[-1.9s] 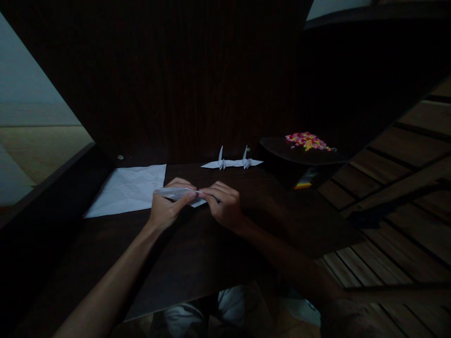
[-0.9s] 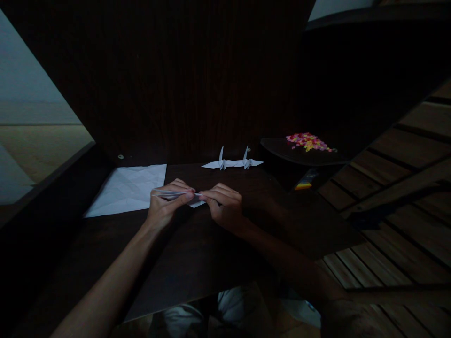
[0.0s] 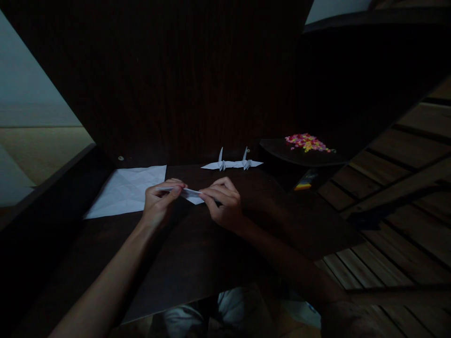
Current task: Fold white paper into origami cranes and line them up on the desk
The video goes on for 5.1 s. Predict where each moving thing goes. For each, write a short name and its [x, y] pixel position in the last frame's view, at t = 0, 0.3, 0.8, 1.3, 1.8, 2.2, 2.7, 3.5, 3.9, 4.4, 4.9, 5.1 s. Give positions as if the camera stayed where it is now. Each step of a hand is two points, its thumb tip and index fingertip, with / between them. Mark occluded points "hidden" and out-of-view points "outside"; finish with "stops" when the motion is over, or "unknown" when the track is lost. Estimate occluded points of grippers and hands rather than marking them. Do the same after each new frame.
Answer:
partly folded white origami paper: [189, 193] [189, 194] [191, 193] [205, 187] [193, 185] [195, 186] [197, 188] [200, 197] [203, 192] [204, 194] [195, 191] [198, 191]
left hand: [184, 187]/[183, 190] [185, 190]/[185, 191] [186, 190]/[189, 179] [206, 196]/[203, 190] [193, 188]/[189, 185] [195, 188]/[190, 186] [197, 191]/[184, 178] [200, 194]/[193, 178] [200, 195]/[198, 188] [203, 194]/[201, 184] [192, 187]/[183, 179] [193, 187]/[187, 178]
right hand: [202, 195]/[199, 196] [197, 198]/[195, 196] [202, 190]/[199, 192] [210, 181]/[210, 180] [198, 192]/[201, 186] [197, 195]/[202, 189] [200, 188]/[203, 188] [204, 186]/[208, 190] [207, 184]/[209, 186] [206, 187]/[200, 185] [203, 187]/[208, 178] [202, 188]/[202, 188]

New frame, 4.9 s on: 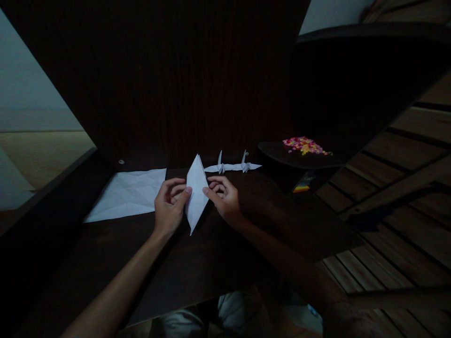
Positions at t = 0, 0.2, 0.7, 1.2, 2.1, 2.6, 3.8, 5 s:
partly folded white origami paper: [196, 193] [199, 193] [197, 198] [197, 201] [200, 197] [197, 196] [200, 200] [199, 202]
left hand: [193, 190]/[184, 182] [194, 189]/[188, 181] [187, 187]/[189, 187] [187, 189]/[185, 191] [201, 198]/[187, 180] [200, 195]/[198, 186] [207, 203]/[203, 189] [207, 202]/[204, 190]
right hand: [204, 190]/[208, 181] [203, 191]/[202, 191] [201, 194]/[202, 196] [200, 196]/[201, 198] [203, 191]/[204, 192] [210, 185]/[204, 188] [201, 192]/[207, 193] [207, 187]/[208, 196]

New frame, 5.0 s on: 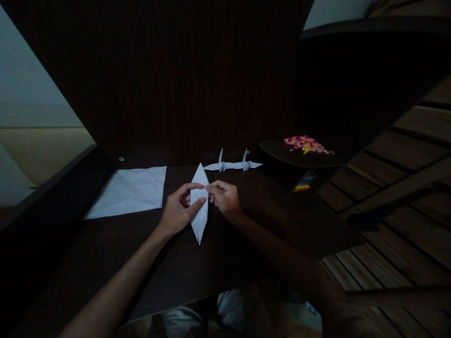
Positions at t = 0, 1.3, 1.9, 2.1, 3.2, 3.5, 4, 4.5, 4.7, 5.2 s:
partly folded white origami paper: [199, 200] [198, 202] [199, 202] [199, 202] [190, 194] [191, 195] [185, 186] [187, 188] [189, 189] [197, 199]
left hand: [207, 200]/[204, 188] [206, 202]/[202, 189] [207, 201]/[204, 189] [207, 201]/[202, 188] [195, 190]/[188, 179] [195, 190]/[187, 179] [188, 185]/[177, 182] [192, 190]/[185, 186] [194, 189]/[190, 187] [204, 198]/[181, 172]
right hand: [207, 186]/[208, 194] [206, 189]/[207, 193] [207, 188]/[207, 193] [206, 186]/[206, 192] [194, 199]/[198, 204] [194, 199]/[199, 204] [199, 198]/[201, 199] [199, 196]/[199, 193] [198, 195]/[198, 198] [198, 191]/[207, 199]

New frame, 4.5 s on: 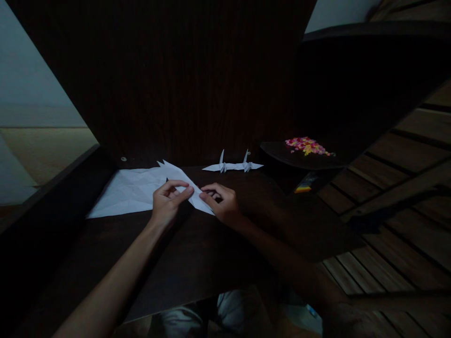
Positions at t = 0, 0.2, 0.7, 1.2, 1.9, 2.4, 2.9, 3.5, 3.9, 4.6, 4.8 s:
partly folded white origami paper: [188, 188] [190, 189] [198, 199] [204, 201] [199, 196] [200, 193] [199, 193] [200, 192] stops
left hand: [194, 190]/[186, 186] [196, 190]/[192, 187] [205, 198]/[182, 173] [205, 195]/[204, 200] [195, 186]/[196, 194] [202, 195]/[196, 186] [198, 193]/[190, 191] [198, 193]/[190, 184] [197, 193]/[195, 185] [200, 195]/[202, 195] [204, 199]/[202, 194]
right hand: [200, 196]/[200, 193] [199, 195]/[199, 198] [199, 191]/[208, 200] [208, 185]/[213, 195] [199, 196]/[204, 197] [203, 193]/[210, 181] [204, 194]/[203, 188] [205, 191]/[209, 183] [204, 190]/[211, 187] [206, 191]/[211, 195] [209, 189]/[212, 195]

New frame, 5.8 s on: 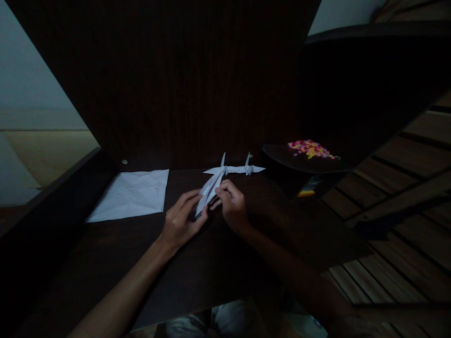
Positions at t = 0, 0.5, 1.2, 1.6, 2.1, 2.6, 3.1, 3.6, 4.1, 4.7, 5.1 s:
left hand: [203, 209]/[206, 198] [204, 208]/[206, 198] [201, 200]/[200, 199] [203, 205]/[208, 194] [200, 201]/[194, 188] [201, 201]/[203, 194] [202, 196]/[194, 188] [203, 197]/[192, 185] [201, 199]/[202, 197] [203, 203]/[202, 194] [208, 201]/[205, 195]
right hand: [216, 189]/[217, 197] [223, 184]/[217, 194] [205, 200]/[207, 206] [207, 195]/[205, 201] [206, 195]/[207, 200] [207, 195]/[210, 195] [207, 194]/[209, 193] [206, 196]/[210, 189] stops

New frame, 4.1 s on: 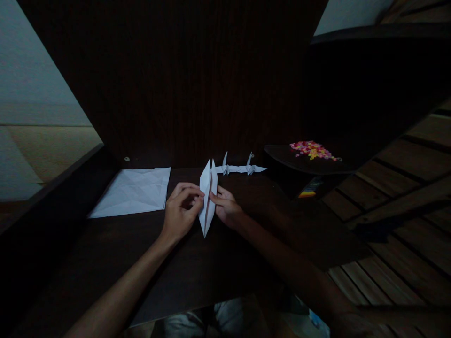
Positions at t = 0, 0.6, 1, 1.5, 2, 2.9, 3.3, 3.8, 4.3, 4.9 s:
partly folded white origami paper: [208, 197] [211, 196] [210, 196] [208, 202] [206, 201] [193, 193] [194, 194] [197, 200] [201, 210] [204, 215]
left hand: [203, 197]/[204, 195] [205, 201]/[204, 192] [210, 199]/[207, 193] [207, 195]/[205, 200] [202, 193]/[194, 201] [197, 189]/[194, 192] [200, 191]/[197, 194] [205, 197]/[200, 200] [207, 196]/[210, 209] [211, 202]/[214, 205]
right hand: [208, 193]/[207, 186] [208, 194]/[208, 184] [207, 196]/[210, 187] [208, 191]/[214, 202] [207, 190]/[210, 201] [200, 207]/[204, 204] [201, 200]/[204, 205] [202, 202]/[207, 201] [203, 198]/[209, 200] [207, 194]/[207, 195]

